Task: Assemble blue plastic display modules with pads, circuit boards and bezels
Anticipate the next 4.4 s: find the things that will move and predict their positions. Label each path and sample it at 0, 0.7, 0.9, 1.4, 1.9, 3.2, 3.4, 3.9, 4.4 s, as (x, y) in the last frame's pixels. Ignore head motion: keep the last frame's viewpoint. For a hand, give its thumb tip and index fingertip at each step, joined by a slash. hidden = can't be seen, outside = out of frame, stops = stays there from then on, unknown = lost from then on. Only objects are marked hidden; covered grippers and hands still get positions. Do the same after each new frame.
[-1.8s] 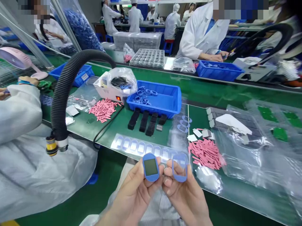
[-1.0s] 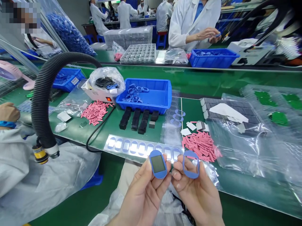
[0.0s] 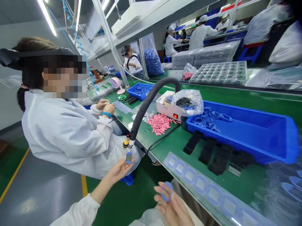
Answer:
blue display module with screen: (129, 158) (118, 164) (130, 163) (208, 198) outside outside outside outside outside
thin blue oval bezel: hidden (129, 171) (139, 177) outside hidden outside outside hidden hidden
left hand: (129, 156)/(131, 155) (118, 164)/(119, 160) (130, 164)/(132, 159) (204, 191)/(213, 194) outside outside outside outside outside

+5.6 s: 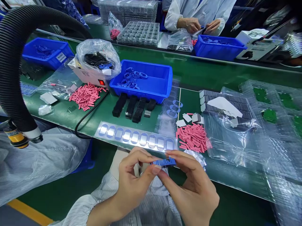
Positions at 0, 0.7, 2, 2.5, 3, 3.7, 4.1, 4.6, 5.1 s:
blue display module with screen: (164, 163) (164, 166) (177, 160) hidden hidden (162, 165) (154, 158) (154, 161) (156, 160)
green circuit board: (269, 116) (269, 116) (269, 116) (277, 108) (279, 104) (177, 149) (170, 163) (163, 164) (163, 163)
left hand: (160, 164)/(160, 165) (160, 174)/(163, 166) (155, 155)/(164, 149) unknown
right hand: (160, 166)/(171, 160) (172, 170)/(171, 165) (181, 150)/(172, 146) (276, 106)/(284, 105) (267, 107)/(270, 105) (183, 156)/(176, 143) (174, 176)/(170, 153) (175, 173)/(166, 157) (176, 173)/(167, 159)

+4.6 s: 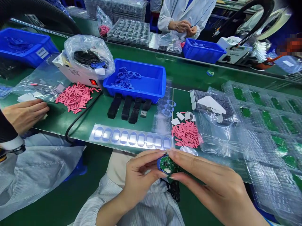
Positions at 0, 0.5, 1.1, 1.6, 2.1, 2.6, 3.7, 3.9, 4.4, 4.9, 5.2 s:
blue display module with screen: (165, 164) (165, 161) (170, 165) (175, 161) (177, 163) (179, 146) (184, 70) stops
green circuit board: (168, 164) (167, 163) (170, 168) (175, 167) (176, 168) (176, 149) (184, 69) stops
dark glass LCD panel: (143, 114) (143, 114) (143, 114) (143, 114) (143, 114) (143, 114) (143, 114) (143, 114) (145, 123) (169, 174) (170, 170)
left hand: (168, 174)/(163, 154) (168, 170)/(161, 153) (167, 170)/(169, 159) (166, 165)/(171, 158) (175, 182)/(173, 155) (172, 166)/(169, 144) (149, 137)/(155, 137) (150, 137)/(155, 138) (150, 139)/(155, 140) (168, 183)/(176, 172) (173, 182)/(177, 161)
right hand: (179, 171)/(169, 156) (178, 171)/(170, 158) (174, 170)/(171, 160) (178, 168)/(175, 163) (182, 168)/(177, 158) (179, 160)/(172, 146) (179, 83)/(181, 80) (160, 105)/(162, 106) (142, 121)/(146, 120) (166, 173)/(164, 175) (181, 162)/(179, 168)

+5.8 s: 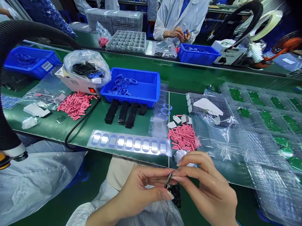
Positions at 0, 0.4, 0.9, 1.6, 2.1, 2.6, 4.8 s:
dark glass LCD panel: (168, 180) (169, 178) (159, 161) (171, 185) (174, 186) (177, 187) hidden
left hand: (176, 199)/(175, 171) (177, 193)/(173, 169) (163, 167)/(161, 155) (169, 189)/(185, 185) (183, 203)/(184, 177) (187, 210)/(186, 179) (133, 92)/(129, 90)
right hand: (179, 171)/(176, 177) (181, 178)/(176, 182) (184, 165)/(184, 159) (184, 203)/(183, 186) (183, 177)/(181, 181) (184, 179)/(183, 183) unknown

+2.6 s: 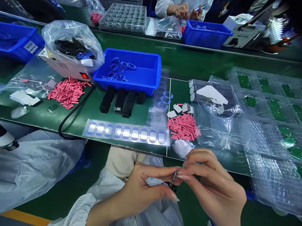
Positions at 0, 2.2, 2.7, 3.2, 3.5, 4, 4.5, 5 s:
dark glass LCD panel: (174, 178) hidden hidden hidden (185, 151) (181, 173) (168, 176) (167, 161)
blue plastic display housing: hidden hidden hidden (123, 74) (133, 96) (164, 169) (166, 176) (167, 161)
left hand: (183, 200)/(184, 169) (128, 77)/(125, 75) (124, 71)/(122, 71) (132, 79)/(130, 64) (180, 154)/(176, 152) (154, 171)/(168, 173) (150, 175)/(182, 166) (156, 174)/(169, 148)

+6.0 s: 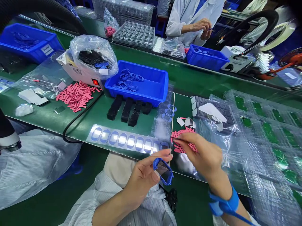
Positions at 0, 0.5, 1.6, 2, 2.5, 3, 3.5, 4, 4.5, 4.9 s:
dark glass LCD panel: (163, 171) (171, 184) (154, 181) (147, 193) (45, 212) outside (36, 166) outside (53, 174) (107, 193)
blue plastic display housing: (163, 171) (171, 185) (154, 183) (147, 195) (45, 213) outside (36, 166) outside (53, 176) (107, 194)
white backlight pad: (177, 141) (170, 160) (165, 173) (162, 180) (110, 171) (27, 164) (49, 157) (25, 170) (77, 185) (148, 181)
left hand: (159, 173)/(169, 160) (163, 185)/(179, 173) (150, 173)/(164, 177) (139, 184)/(157, 188) (28, 217)/(60, 200) outside/(15, 206) (33, 166)/(38, 159) (1, 185)/(6, 178) (52, 170)/(59, 164) (94, 194)/(114, 174)
right hand: (179, 139)/(178, 138) (179, 175)/(173, 171) (189, 169)/(189, 170) (175, 180)/(167, 183) (112, 173)/(103, 166) (25, 162)/(19, 166) (46, 158)/(42, 159) (25, 166)/(21, 175) (77, 190)/(75, 182) (157, 180)/(141, 179)

